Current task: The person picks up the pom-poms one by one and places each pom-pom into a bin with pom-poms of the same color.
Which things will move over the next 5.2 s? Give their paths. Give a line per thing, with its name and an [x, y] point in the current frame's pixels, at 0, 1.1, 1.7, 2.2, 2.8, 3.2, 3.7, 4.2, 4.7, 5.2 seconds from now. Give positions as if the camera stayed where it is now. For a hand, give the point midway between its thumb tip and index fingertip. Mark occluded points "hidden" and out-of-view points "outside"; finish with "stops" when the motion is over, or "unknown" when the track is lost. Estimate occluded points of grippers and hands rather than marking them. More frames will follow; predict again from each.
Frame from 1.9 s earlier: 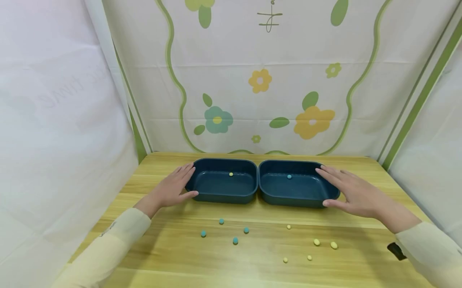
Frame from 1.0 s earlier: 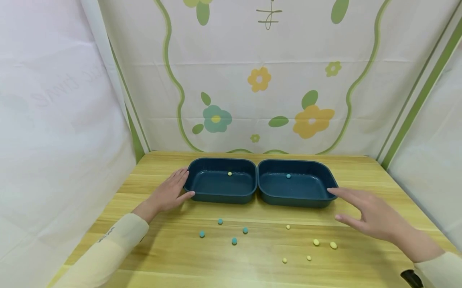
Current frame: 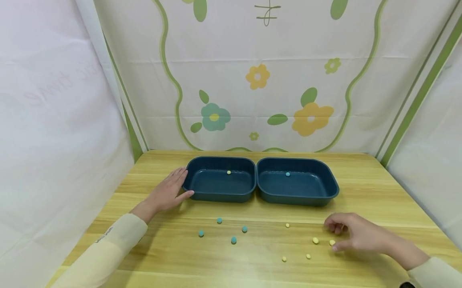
large yellow pom-pom: [332, 242] [333, 243] [334, 240] [328, 228] [303, 199] [286, 182] [262, 170] [241, 162] [229, 165] [228, 166]
right hand: [331, 241] [333, 249] [336, 246] [331, 232] [305, 203] [287, 187] [262, 173] [240, 164] [227, 168] [226, 169]

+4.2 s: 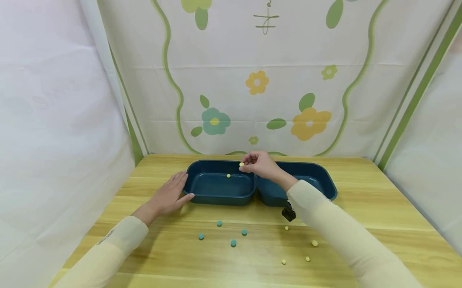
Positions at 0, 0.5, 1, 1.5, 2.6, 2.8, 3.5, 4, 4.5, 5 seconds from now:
large yellow pom-pom: [241, 165] [229, 168] [228, 169] [227, 173] [214, 187] stops
right hand: [240, 167] [228, 170] [226, 172] [225, 176] [234, 173] [240, 174] [270, 189] [298, 208] [315, 233] [317, 245]

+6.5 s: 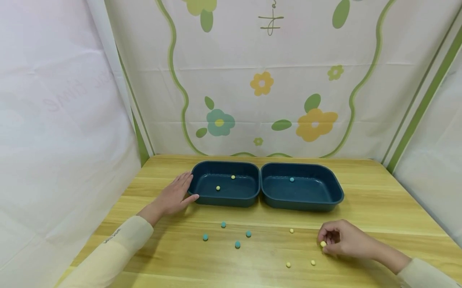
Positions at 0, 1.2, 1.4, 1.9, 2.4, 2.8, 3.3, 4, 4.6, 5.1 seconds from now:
large yellow pom-pom: [323, 244] [289, 195] [279, 190] [260, 180] [244, 175] [235, 174] [229, 174] [233, 190] stops
right hand: [324, 250] [290, 200] [280, 194] [259, 184] [242, 177] [234, 177] [228, 176] [228, 176] [234, 171] [245, 172]

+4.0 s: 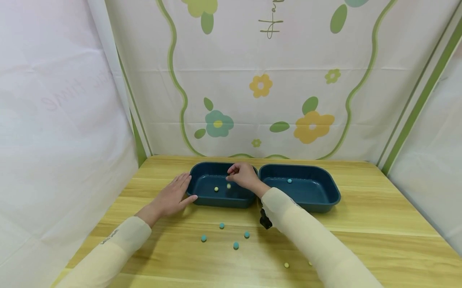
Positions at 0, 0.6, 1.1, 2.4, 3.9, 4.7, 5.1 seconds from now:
small yellow pom-pom: [310, 263] [310, 263] [310, 263] [310, 263] [310, 261] [309, 259] [304, 244]
right hand: [227, 177] [233, 171] [244, 173] [293, 229] [310, 268] [309, 265] [305, 248]

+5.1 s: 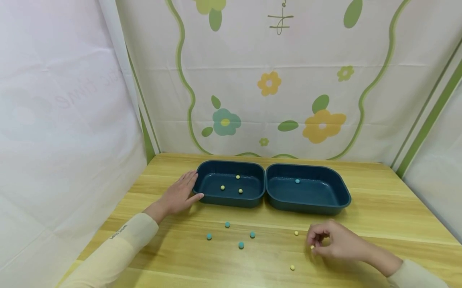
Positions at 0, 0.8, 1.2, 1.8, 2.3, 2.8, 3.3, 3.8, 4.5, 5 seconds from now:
small yellow pom-pom: [312, 247] [296, 215] [278, 196] [255, 180] [241, 173] [235, 170] [232, 170] [231, 171] [237, 184] [237, 184]
right hand: [313, 252] [296, 217] [278, 198] [256, 181] [241, 174] [235, 171] [231, 171] [230, 171] [231, 170] [237, 164]

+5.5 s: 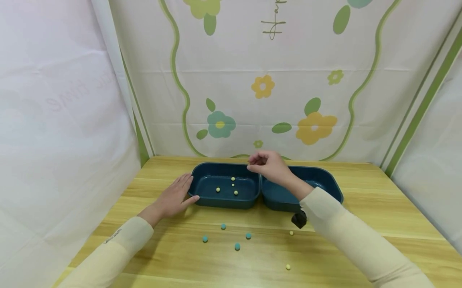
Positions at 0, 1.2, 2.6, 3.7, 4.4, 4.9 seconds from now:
small yellow pom-pom: [291, 233] [291, 233] [291, 232] [292, 232] [288, 229] [279, 217]
right hand: [247, 166] [283, 213] [292, 237] [291, 237] [287, 233] [278, 221]

